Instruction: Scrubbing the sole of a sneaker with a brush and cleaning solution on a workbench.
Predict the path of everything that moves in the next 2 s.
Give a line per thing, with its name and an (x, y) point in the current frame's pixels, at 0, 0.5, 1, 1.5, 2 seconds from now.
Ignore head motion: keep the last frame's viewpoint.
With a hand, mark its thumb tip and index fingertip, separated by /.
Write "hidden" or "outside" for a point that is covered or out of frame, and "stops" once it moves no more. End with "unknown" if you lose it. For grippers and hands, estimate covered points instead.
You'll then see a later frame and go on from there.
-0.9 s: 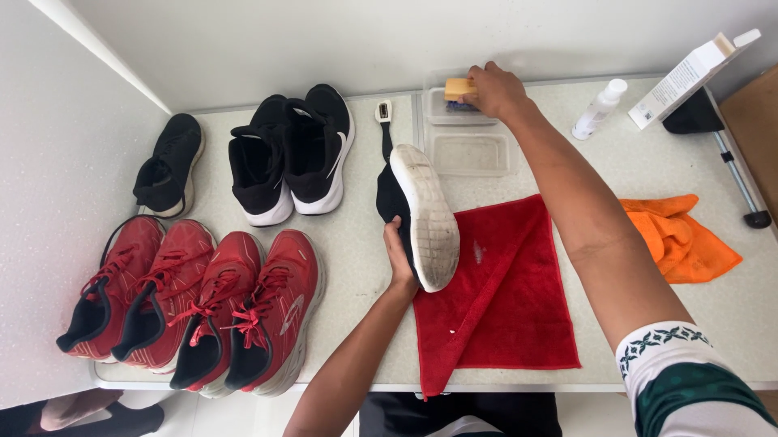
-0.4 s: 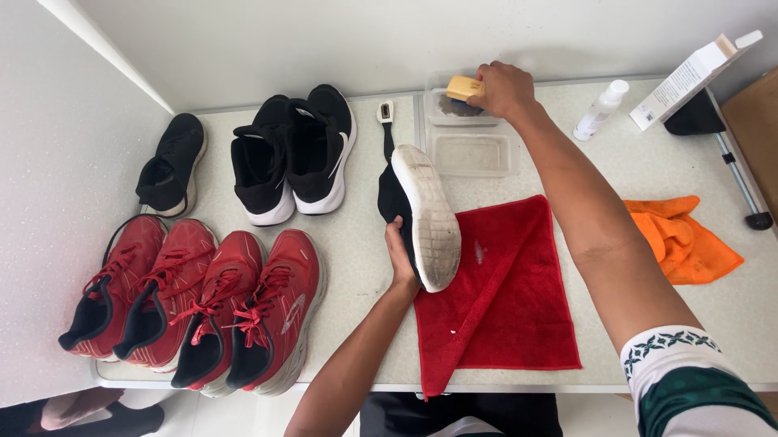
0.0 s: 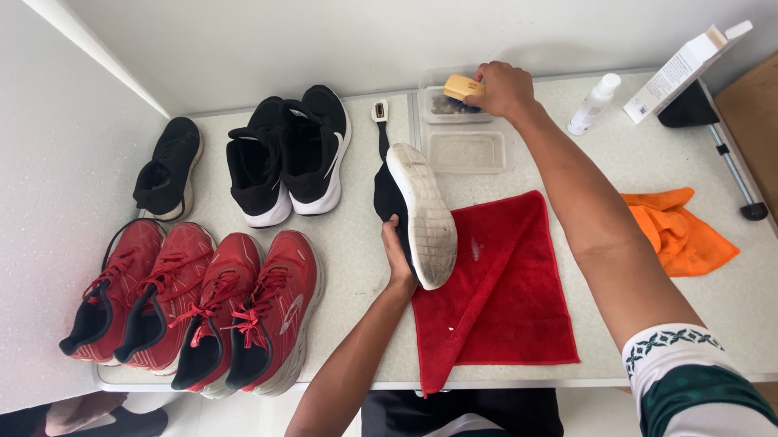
wooden brush with blue bristles: (463, 90) (476, 63) (466, 135) (466, 143) (493, 115)
left hand: (389, 223)/(395, 216) (389, 221)/(396, 214) (393, 217)/(395, 211) (397, 213)/(399, 209) (392, 210)/(418, 208)
right hand: (467, 102)/(478, 86) (475, 73)/(489, 57) (469, 147)/(474, 126) (468, 152)/(476, 131) (500, 122)/(505, 109)

